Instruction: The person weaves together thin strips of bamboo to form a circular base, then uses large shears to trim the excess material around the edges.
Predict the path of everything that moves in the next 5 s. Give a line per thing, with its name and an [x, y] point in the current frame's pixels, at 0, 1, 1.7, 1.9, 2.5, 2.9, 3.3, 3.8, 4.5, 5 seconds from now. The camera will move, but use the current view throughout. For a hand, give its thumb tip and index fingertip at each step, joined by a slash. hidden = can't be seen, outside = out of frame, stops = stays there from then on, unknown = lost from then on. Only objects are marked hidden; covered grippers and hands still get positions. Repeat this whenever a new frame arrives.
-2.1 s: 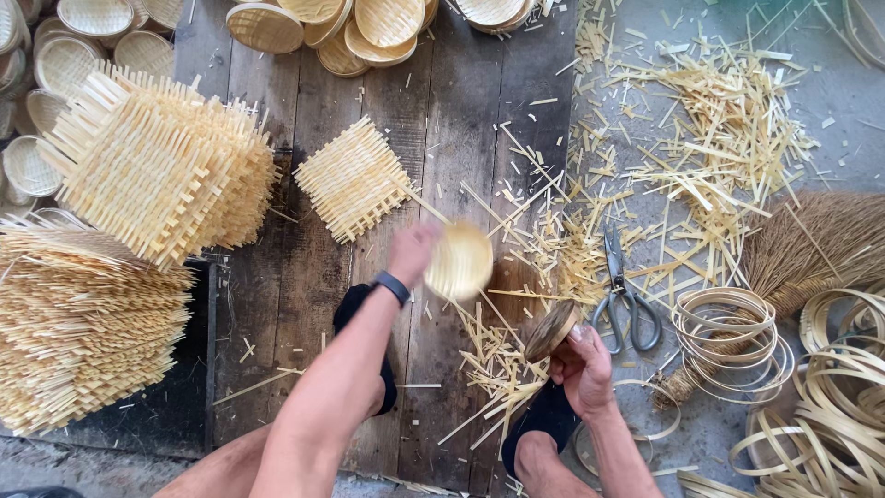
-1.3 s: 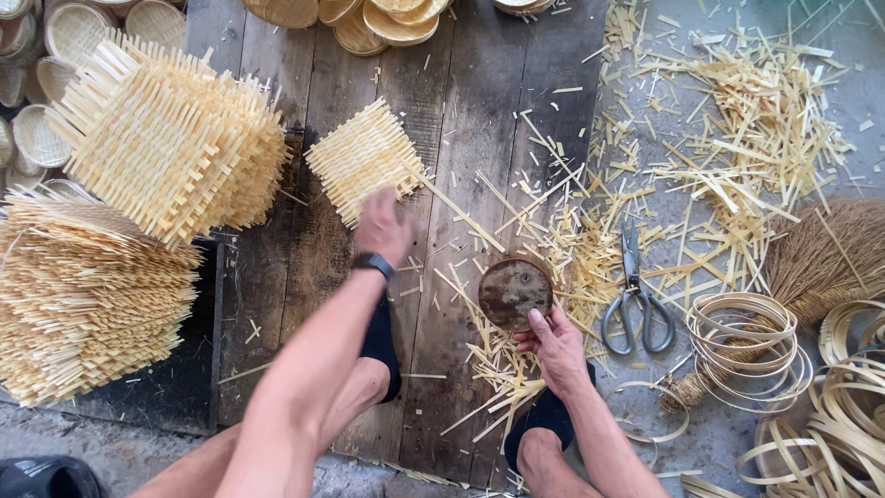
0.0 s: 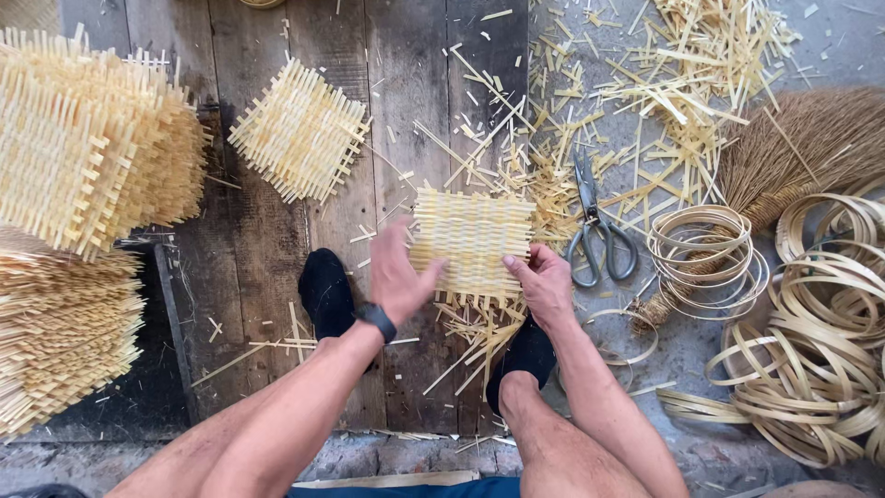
thin bamboo ring: hidden [710, 235] [533, 289] [511, 302] [502, 312] [482, 274] [491, 293] [488, 289] [477, 261] [476, 270]
left hand: [442, 263]/[422, 234] [405, 232]/[384, 216] [487, 216]/[501, 213] [484, 242]/[496, 255] [471, 213]/[485, 266] [447, 213]/[464, 237] [476, 245]/[467, 263] [462, 232]/[471, 258] [430, 211]/[437, 238] [443, 212]/[448, 241]
right hand: [507, 259]/[510, 251] [681, 251]/[693, 243] [526, 293]/[543, 264] [518, 266]/[521, 250] [506, 284]/[505, 268] [491, 324]/[492, 313] [532, 255]/[538, 285] [532, 245]/[540, 281] [537, 268]/[512, 278] [531, 269]/[518, 258]

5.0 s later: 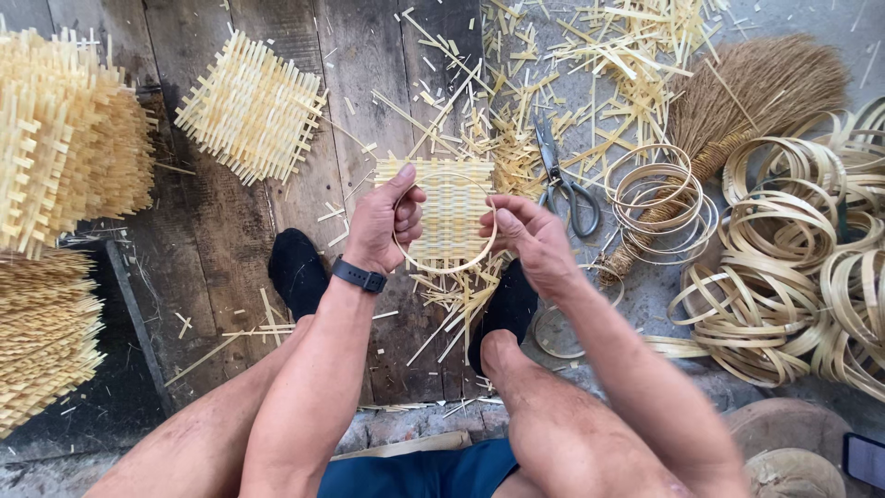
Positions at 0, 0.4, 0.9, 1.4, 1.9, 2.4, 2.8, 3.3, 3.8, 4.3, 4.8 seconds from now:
round wooden mold with block handle: hidden hidden hidden hidden hidden hidden hidden hidden hidden [429, 227] [437, 190]
woven bamboo mat: [436, 212] [436, 212] [436, 212] [444, 216] [451, 221] [440, 227] [438, 214] [425, 212] [450, 219] [435, 227] [448, 169]
thin bamboo ring: [444, 223] [459, 206] [445, 206] [442, 210] [450, 218] [448, 224] [452, 214] [443, 211] [454, 221] [427, 228] [437, 190]
left hand: [404, 167]/[413, 196] [416, 197]/[410, 187] [406, 203]/[400, 196] [406, 204]/[399, 195] [415, 209]/[408, 199] [412, 204]/[414, 204] [448, 180]/[449, 173] [444, 167]/[446, 170] [449, 173]/[447, 174] [418, 261]/[439, 251] [440, 220]/[451, 186]
right hand: [498, 214]/[484, 207] [510, 187]/[513, 184] [480, 199]/[488, 192] [478, 204]/[486, 195] [483, 210]/[494, 202] [484, 215]/[493, 218] [444, 243]/[438, 257] [471, 206]/[481, 210] [475, 195]/[484, 209] [573, 237]/[581, 236] [539, 232]/[551, 215]

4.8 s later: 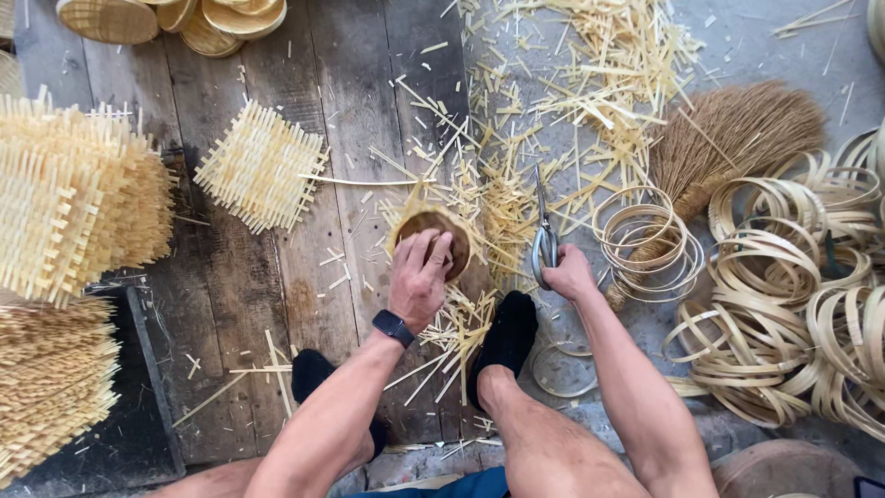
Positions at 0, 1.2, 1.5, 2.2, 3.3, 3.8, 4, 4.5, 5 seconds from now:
round wooden mold with block handle: [433, 242] [441, 246] [444, 247] [446, 250] [435, 246] [438, 249] [441, 250] [440, 254] [439, 259]
woven bamboo mat: [431, 231] [442, 238] [446, 238] [446, 244] [436, 240] [438, 245] [441, 247] [440, 251] [440, 256]
thin bamboo ring: [433, 242] [441, 246] [444, 247] [446, 250] [435, 246] [438, 248] [441, 250] [440, 254] [439, 259]
large metal shears: [545, 232] [515, 245] [504, 244] [510, 243] [508, 243] [507, 242] [501, 240] [497, 241] [495, 244]
left hand: [437, 269]/[444, 239] [435, 265]/[435, 230] [443, 271]/[442, 228] [444, 266]/[448, 231] [447, 266]/[445, 224] [445, 266]/[440, 228] [442, 272]/[455, 236] [445, 278]/[464, 248] [432, 279]/[457, 263]
right hand: [540, 273]/[553, 256] [536, 251]/[546, 246] [528, 255]/[540, 248] [526, 261]/[549, 249] [531, 249]/[546, 246] [531, 252]/[545, 246] [521, 259]/[540, 242] stops

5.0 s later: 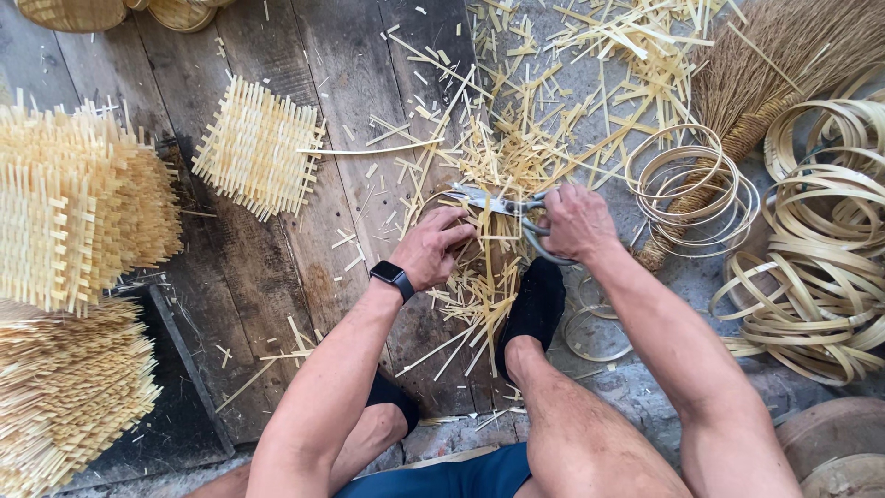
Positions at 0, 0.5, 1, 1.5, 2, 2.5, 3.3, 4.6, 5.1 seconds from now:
round wooden mold with block handle: [454, 228] [453, 232] [455, 229] [469, 244] [453, 239] [450, 240] [459, 241] [447, 272] [446, 248]
woven bamboo mat: [454, 225] [453, 229] [455, 229] [469, 240] [453, 239] [449, 240] [457, 235] [447, 272] [444, 247]
thin bamboo ring: [454, 228] [453, 232] [456, 229] [469, 240] [453, 239] [449, 240] [457, 235] [447, 272] [444, 247]
large metal shears: [514, 208] [514, 210] [571, 174] [570, 176] [570, 176] [570, 176] [570, 176] [536, 234] [571, 182]
left hand: [446, 251]/[472, 232] [455, 255]/[461, 257] [438, 209]/[418, 191] [455, 214]/[455, 205] [429, 253]/[435, 248] [423, 250]/[431, 246] [424, 229]/[428, 212] [424, 224]/[438, 228] [422, 217]/[425, 216]
right hand: [546, 221]/[560, 208] [550, 217]/[564, 209] [556, 224]/[597, 194] [496, 226]/[499, 226] [487, 243]/[490, 248] [484, 228]/[494, 235] [512, 215]/[531, 214] [551, 242]/[576, 230] [527, 235]/[548, 214]

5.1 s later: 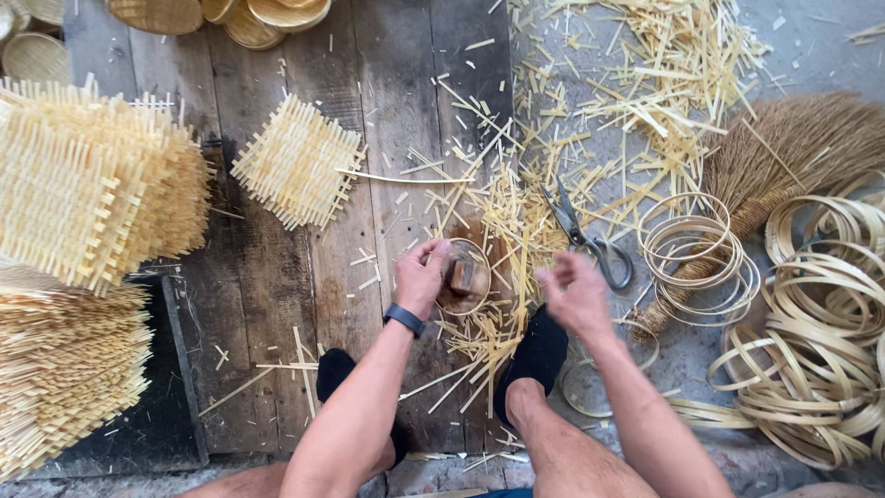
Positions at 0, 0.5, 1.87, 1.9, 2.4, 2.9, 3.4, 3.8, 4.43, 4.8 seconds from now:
round wooden mold with block handle: [463, 278] [470, 278] [472, 258] [474, 258] [468, 257] hidden hidden hidden hidden hidden
woven bamboo mat: [299, 162] [299, 162] [299, 162] [299, 162] [285, 148] [466, 256] [465, 253] stops
thin bamboo ring: hidden hidden hidden hidden hidden hidden hidden hidden [591, 221] [523, 269]
left hand: [443, 246]/[445, 246] [456, 250]/[456, 248] [392, 219]/[376, 207] [374, 210]/[353, 194] [315, 188]/[313, 178] [452, 326]/[465, 302] [432, 257]/[425, 246] [430, 255]/[422, 239] [474, 215]/[478, 202] [494, 237]/[501, 240]
right hand: [542, 277]/[562, 260] [466, 293]/[482, 287] [507, 268]/[493, 274] [508, 267]/[494, 275] [510, 276]/[501, 288] [509, 265]/[511, 256] [505, 264]/[510, 259] [517, 257]/[527, 246] [641, 247]/[629, 245] [542, 253]/[554, 224]

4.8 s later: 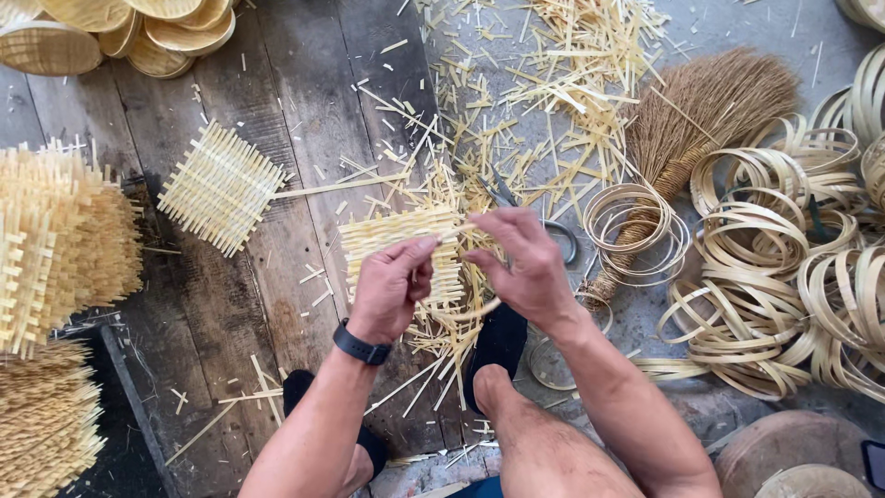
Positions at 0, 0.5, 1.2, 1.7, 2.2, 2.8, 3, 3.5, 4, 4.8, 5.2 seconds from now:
woven bamboo mat: [402, 260] [402, 260] [402, 260] [402, 260] [402, 260] [402, 260] [402, 260] [408, 261] [409, 257] [426, 255] [419, 259]
thin bamboo ring: [458, 271] [463, 319] [462, 279] [434, 274] [422, 267] [410, 263] [408, 262] [410, 265] [413, 262] [421, 265] [419, 268]
left hand: [427, 244]/[435, 246] [424, 218]/[431, 274] [427, 232]/[422, 250] [403, 227]/[404, 248] [378, 270]/[373, 256] [372, 263]/[366, 258] [372, 259]/[367, 256] [376, 261]/[370, 257] [376, 257]/[369, 255] [412, 228]/[413, 224] [410, 227]/[410, 224]
right hand: [472, 254]/[478, 223] [454, 280]/[446, 272] [488, 232]/[496, 267] [475, 235]/[461, 262] [461, 257]/[472, 249] [444, 253]/[448, 248] [443, 255]/[449, 249] [443, 256]/[450, 250] [444, 255]/[451, 248] [415, 291]/[412, 307] [432, 244]/[438, 248]

